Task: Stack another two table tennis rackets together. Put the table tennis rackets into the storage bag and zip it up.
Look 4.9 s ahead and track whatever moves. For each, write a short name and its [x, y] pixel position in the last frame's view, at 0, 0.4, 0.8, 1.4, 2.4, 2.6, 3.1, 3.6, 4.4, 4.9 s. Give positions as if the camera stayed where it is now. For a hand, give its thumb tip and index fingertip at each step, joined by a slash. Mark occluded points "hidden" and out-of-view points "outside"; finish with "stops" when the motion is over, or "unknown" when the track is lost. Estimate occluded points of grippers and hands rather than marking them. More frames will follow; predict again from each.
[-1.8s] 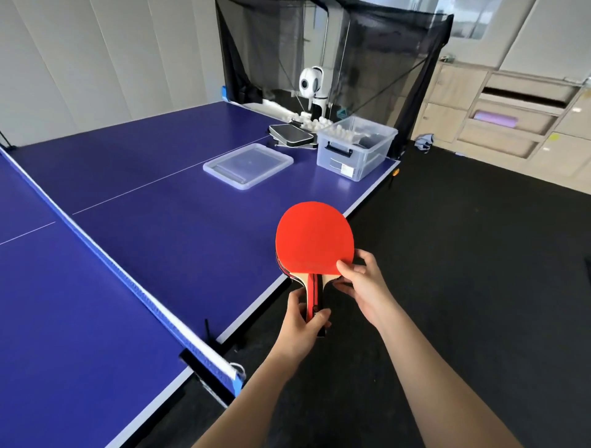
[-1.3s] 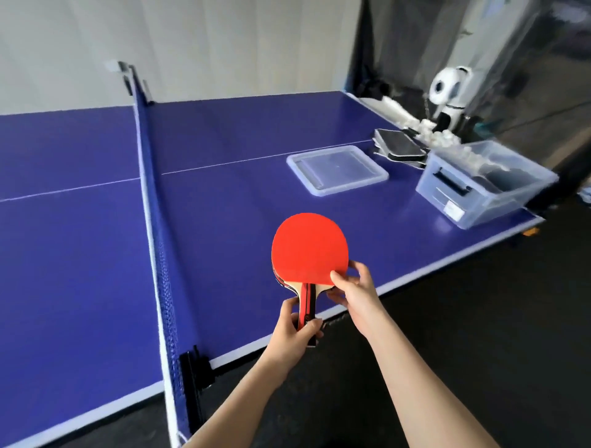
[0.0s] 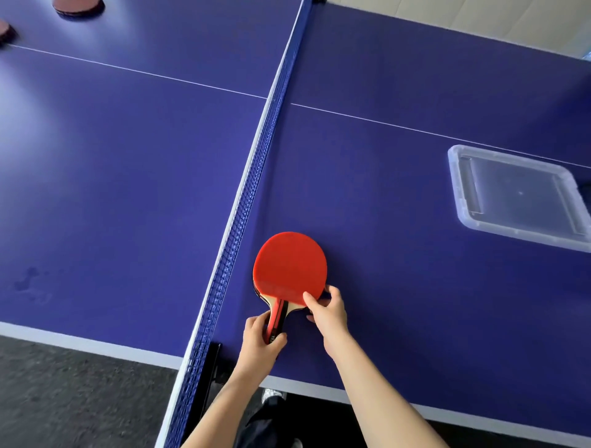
left hand: [282, 334]/[279, 316] [284, 338]/[271, 318] [332, 325]/[316, 284] [512, 368]/[498, 315] outside outside outside outside outside outside
right hand: [306, 291]/[319, 284] [305, 303]/[321, 290] [361, 311]/[376, 286] [572, 407]/outside outside outside outside outside outside outside

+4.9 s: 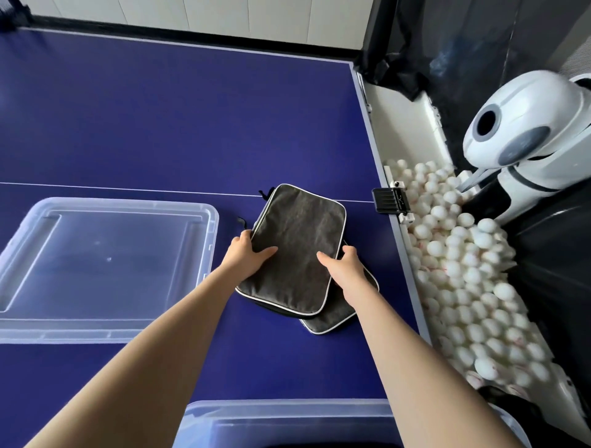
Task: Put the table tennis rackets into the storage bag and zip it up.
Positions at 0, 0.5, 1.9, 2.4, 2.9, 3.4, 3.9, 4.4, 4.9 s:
gray zippered racket bag with white piping: [294, 249] [291, 246] hidden hidden hidden hidden outside outside outside
right hand: [318, 253]/[340, 248] [314, 253]/[345, 235] unknown

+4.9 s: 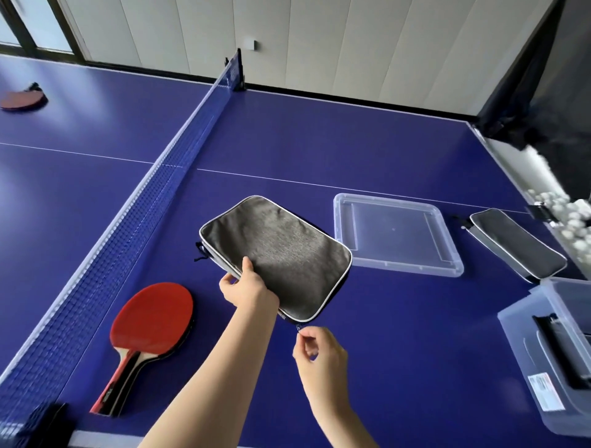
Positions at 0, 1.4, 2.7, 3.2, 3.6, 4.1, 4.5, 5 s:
stacked pair of red table tennis rackets: [149, 332] [149, 332] [149, 332] [149, 332] [149, 332] [149, 332] [151, 329] [163, 315]
gray zippered racket bag with white piping: [276, 257] [347, 309] [334, 346] stops
left hand: [246, 258]/[238, 272] [367, 307]/[347, 295] [287, 348]/[261, 308] [314, 384]/[300, 323] [301, 351]/[285, 310] [138, 324]/[110, 314] [144, 326]/[127, 318] [161, 314]/[144, 305]
right hand: [299, 340]/[300, 337] [369, 319]/[365, 323] [411, 353]/[420, 340] [366, 375]/[365, 336] [354, 355]/[361, 323] [207, 333]/[224, 317] [172, 328]/[198, 320] [194, 319]/[208, 307]

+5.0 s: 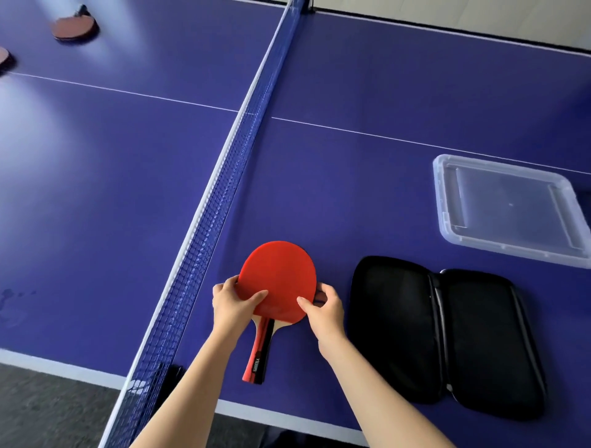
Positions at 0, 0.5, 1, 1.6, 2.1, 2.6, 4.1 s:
stacked pair of red table tennis rackets: [274, 295] [439, 317] [538, 331] [558, 333] [581, 340] [581, 340] hidden
gray zippered racket bag with white piping: [442, 334] [442, 334] [442, 334] [442, 334] [429, 335] [550, 359] [496, 342]
left hand: [265, 290]/[242, 276] [405, 309]/[381, 288] [483, 321]/[450, 307] [482, 321]/[451, 310] [366, 343]/[351, 335] [546, 394]/[546, 366] [498, 331]/[459, 312]
right hand: [299, 298]/[311, 285] [450, 320]/[459, 305] [526, 325]/[529, 315] [522, 324]/[524, 314] [551, 361]/[555, 350] [526, 322]/[534, 338] [545, 338]/[534, 330]

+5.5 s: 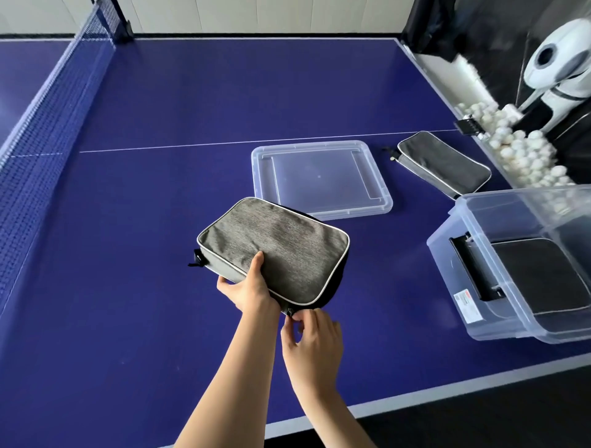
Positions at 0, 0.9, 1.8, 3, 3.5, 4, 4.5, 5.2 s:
gray zippered racket bag with white piping: [274, 252] [267, 250] [268, 266] [277, 297] [257, 306] [243, 314] [243, 321] [230, 270]
left hand: [261, 250]/[232, 266] [250, 246]/[215, 253] [247, 266]/[220, 257] [258, 295]/[242, 248] [239, 303]/[236, 249] [242, 306]/[256, 251] [244, 306]/[257, 255] [195, 268]/[192, 235]
right hand: [288, 319]/[294, 324] [324, 303]/[332, 308] [351, 285]/[357, 283] [350, 244]/[353, 242] [340, 234]/[342, 231] [307, 227]/[308, 225] [294, 231]/[295, 229] [268, 257]/[273, 237]

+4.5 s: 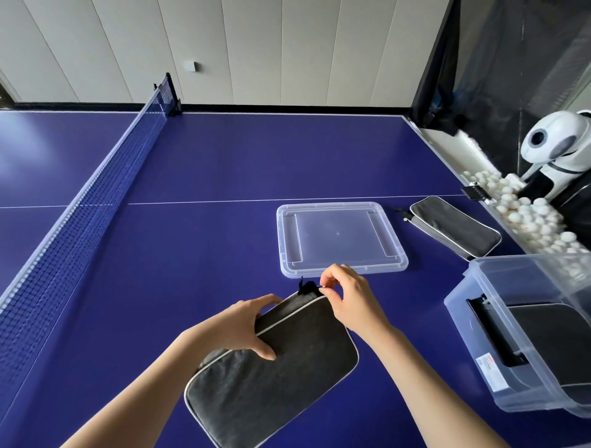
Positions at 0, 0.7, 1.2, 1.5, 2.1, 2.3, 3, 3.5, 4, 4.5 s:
gray zippered racket bag with white piping: [273, 371] [266, 320] [279, 339] [308, 352] [486, 381] [585, 406] outside outside outside outside
left hand: [275, 356]/[288, 306] [238, 316]/[232, 285] [247, 329]/[249, 295] [275, 336]/[279, 302] [446, 357]/[438, 311] [542, 382]/[527, 328] outside outside/[569, 238] outside outside/[561, 277]
right hand: [323, 286]/[324, 285] [301, 309]/[304, 291] [308, 337]/[319, 313] [345, 349]/[353, 330] [548, 392]/[537, 366] outside outside outside outside outside

